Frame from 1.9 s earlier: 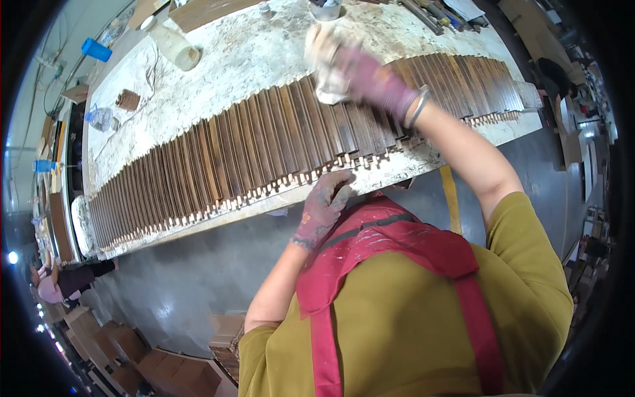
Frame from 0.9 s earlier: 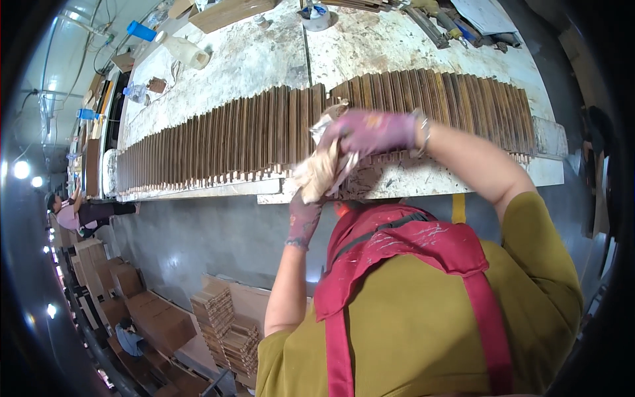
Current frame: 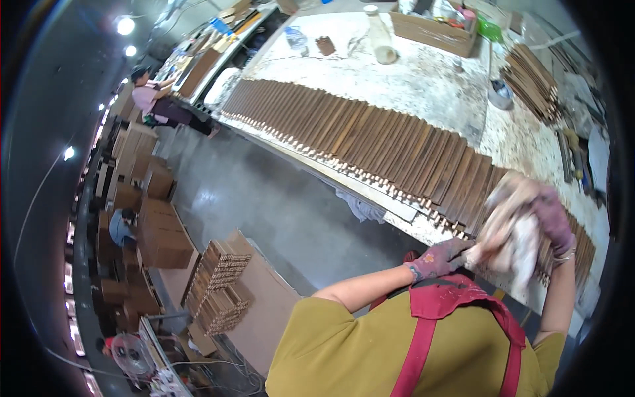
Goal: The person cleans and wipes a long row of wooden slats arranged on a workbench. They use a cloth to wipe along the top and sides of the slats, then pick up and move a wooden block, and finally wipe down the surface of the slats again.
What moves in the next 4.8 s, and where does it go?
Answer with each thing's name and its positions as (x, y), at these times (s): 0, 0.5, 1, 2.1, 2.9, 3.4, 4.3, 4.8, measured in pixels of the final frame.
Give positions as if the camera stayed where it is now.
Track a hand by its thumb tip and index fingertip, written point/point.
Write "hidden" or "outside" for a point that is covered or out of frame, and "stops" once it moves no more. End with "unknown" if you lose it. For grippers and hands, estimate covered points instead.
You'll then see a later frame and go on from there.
stained cream cloth: (510, 228) (550, 166) (562, 151) (533, 272) (563, 270) (588, 292) hidden (592, 213)
left hand: (464, 261)/(471, 244) (467, 256)/(469, 254) (498, 270)/(501, 262) (505, 279)/(511, 262) (534, 301)/(539, 291) (545, 316)/(548, 309) (553, 274)/(558, 266) (460, 184)/(453, 159)
right hand: (531, 203)/(521, 189) (573, 161)/(564, 150) (570, 169)/(564, 156) (553, 260)/(544, 256) (575, 271)/(571, 267) unknown

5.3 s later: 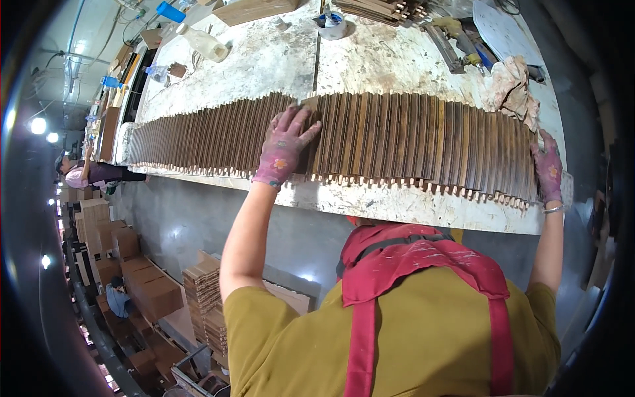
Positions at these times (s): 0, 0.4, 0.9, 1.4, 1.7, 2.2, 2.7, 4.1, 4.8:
stained cream cloth: (512, 91) (512, 91) (512, 91) (512, 91) (512, 91) (512, 91) (512, 91) (512, 91) (554, 74)
grey-white rectangular block: (564, 187) (564, 187) (564, 187) (564, 187) (564, 187) (549, 184) (552, 185) (508, 158) (508, 158)
row of brown wooden slats: (425, 141) (428, 142) (417, 141) (394, 139) stops
left hand: (290, 138)/(317, 122) (304, 146)/(306, 127) (278, 146)/(287, 130) (294, 140)/(287, 126) (295, 140)/(287, 125) (293, 141)/(285, 133) (287, 140)/(281, 120) (277, 143)/(279, 125) (284, 144)/(285, 123)
right hand: (533, 143)/(540, 130) (530, 146)/(537, 138) (520, 138)/(526, 133) (484, 137)/(488, 125) (483, 137)/(484, 122) (541, 180)/(559, 166) (566, 171)/(576, 177) (527, 119)/(547, 107) (586, 114)/(590, 104)

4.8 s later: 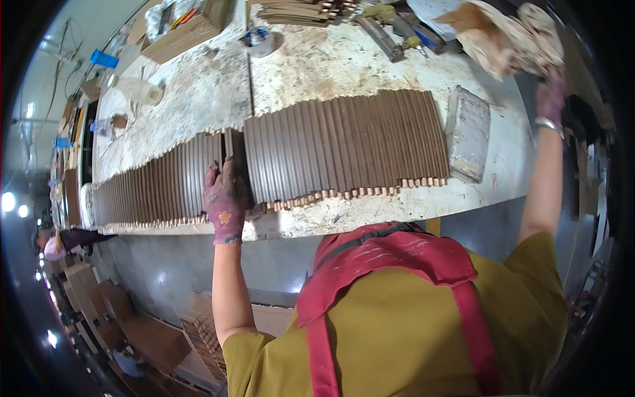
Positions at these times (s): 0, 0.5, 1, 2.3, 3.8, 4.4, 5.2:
stained cream cloth: (504, 40) (496, 38) (415, 47) (337, 105) (410, 92) (415, 88) (416, 81)
grey-white rectangular block: (468, 135) (468, 135) (468, 135) (468, 135) (468, 135) (464, 132) (476, 107)
row of brown wooden slats: (164, 186) (161, 191) (134, 196) (127, 188) stops
left hand: (236, 179)/(231, 158) (238, 183)/(218, 154) (196, 178)/(174, 160) (192, 162)/(189, 127) (417, 98)/(405, 80) (423, 94)/(414, 80) (417, 90)/(415, 76)
right hand: (544, 71)/(547, 60) (530, 64)/(532, 53) (472, 55)/(465, 34) (413, 123)/(412, 82) (419, 180)/(440, 144) (453, 141)/(481, 124) (468, 130)/(459, 83)

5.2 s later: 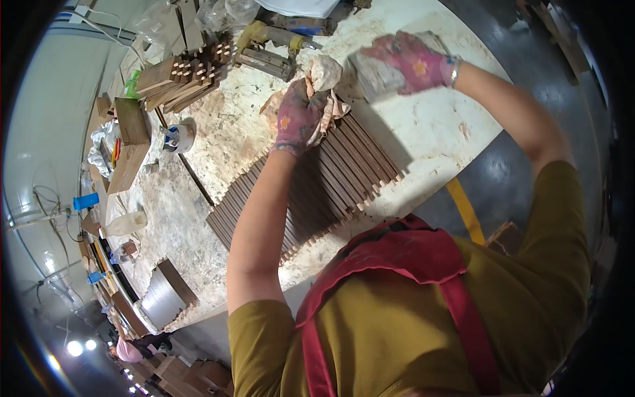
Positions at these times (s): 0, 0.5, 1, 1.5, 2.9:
stained cream cloth: (313, 94) (297, 90) (317, 92) (193, 131) (394, 51)
grey-white rectangular block: (397, 67) (402, 94) stops
left hand: (323, 97)/(315, 81) (308, 98)/(299, 80) (333, 104)/(325, 82) (186, 132)/(182, 124) (322, 240)/(312, 212)
right hand: (407, 93)/(364, 53) (386, 147)/(378, 100) (370, 177)/(384, 149) (374, 171)/(384, 139) (442, 87)/(443, 60)

